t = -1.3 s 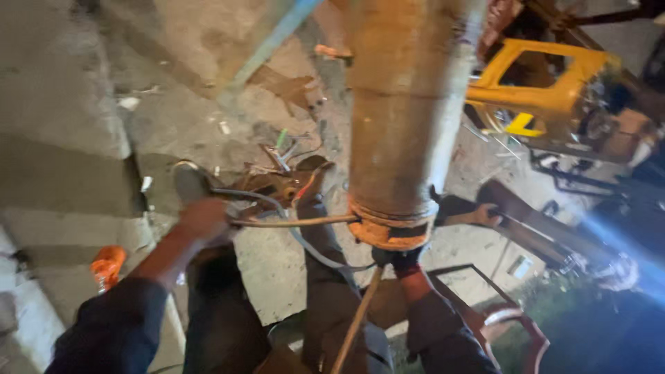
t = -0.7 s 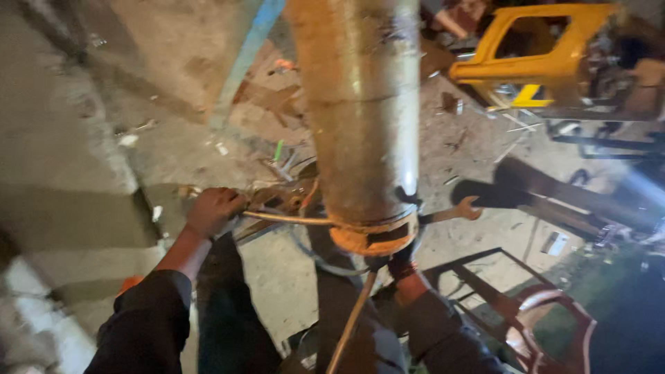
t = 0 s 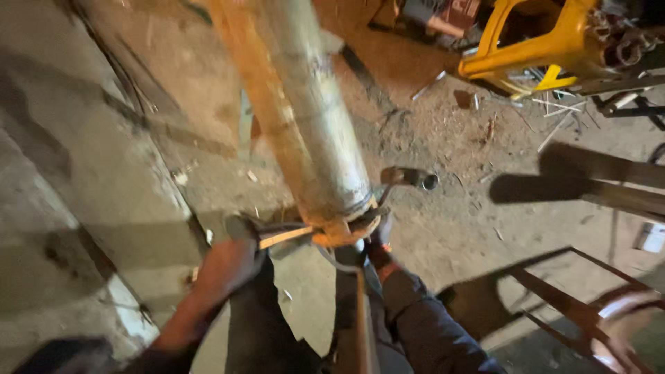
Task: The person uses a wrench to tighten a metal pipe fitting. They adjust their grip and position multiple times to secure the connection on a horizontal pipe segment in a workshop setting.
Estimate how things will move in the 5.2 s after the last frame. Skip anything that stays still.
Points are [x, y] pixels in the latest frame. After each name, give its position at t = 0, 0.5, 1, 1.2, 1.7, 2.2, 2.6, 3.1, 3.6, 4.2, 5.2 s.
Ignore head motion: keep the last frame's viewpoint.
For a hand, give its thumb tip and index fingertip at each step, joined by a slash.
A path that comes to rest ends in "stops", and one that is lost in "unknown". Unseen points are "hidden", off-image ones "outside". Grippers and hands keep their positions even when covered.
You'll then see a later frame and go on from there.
long steel wrench: [279, 239] [260, 251] [256, 250] [263, 249] [268, 250] [274, 251] [274, 253] [273, 264] [279, 264] [267, 252] [272, 250]
open-ended steel spanner: [386, 195] [416, 210] [435, 233] [433, 224] [414, 222] [405, 214] [413, 204] [410, 202] [405, 191] [415, 195] [430, 199]
left hand: [269, 255]/[255, 254] [227, 278]/[218, 275] [244, 271]/[235, 269] [248, 260]/[238, 259] [250, 265]/[241, 256] [255, 257]/[244, 258] [254, 257]/[241, 262] [254, 262]/[247, 268] [263, 269]/[252, 282] [253, 256]/[236, 264] [253, 257]/[243, 260]
right hand: [375, 192]/[357, 191] [387, 206]/[372, 210] [417, 236]/[417, 229] [423, 228]/[426, 223] [401, 218]/[411, 220] [410, 217]/[424, 216] [411, 207]/[423, 202] [413, 198]/[425, 203] [415, 186]/[421, 185] [411, 193]/[425, 189] [405, 204]/[412, 185]

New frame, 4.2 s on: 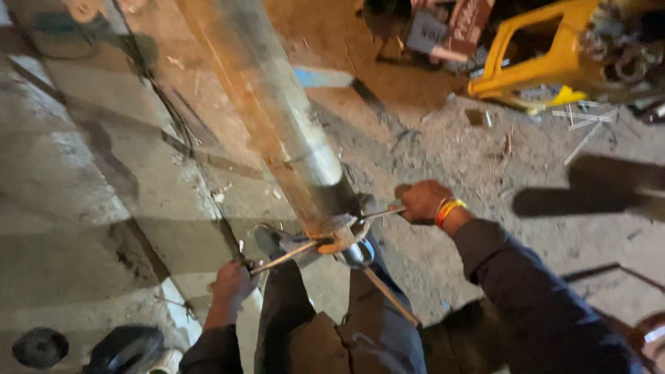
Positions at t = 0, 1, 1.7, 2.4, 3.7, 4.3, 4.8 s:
long steel wrench: [279, 260] [282, 258] [262, 268] hidden hidden [264, 268] [293, 247]
open-ended steel spanner: [389, 212] [393, 213] [384, 207] [392, 204] [377, 205] [377, 208] [385, 234]
large metal pipe with rusty end fitting: [272, 119] [272, 119] [271, 122] [251, 113] [261, 112] [283, 136] [283, 136]
left hand: [266, 262]/[253, 269] [266, 264]/[259, 266] [356, 235]/[351, 213] [356, 209]/[350, 198] [366, 212]/[364, 204] [244, 277]/[235, 286] [269, 241]/[267, 240]
right hand: [399, 210]/[413, 206] [386, 219]/[395, 203] [384, 198]/[396, 188] [395, 174]/[398, 154] [405, 174]/[393, 180] [420, 170]/[412, 186] [465, 210]/[439, 232]

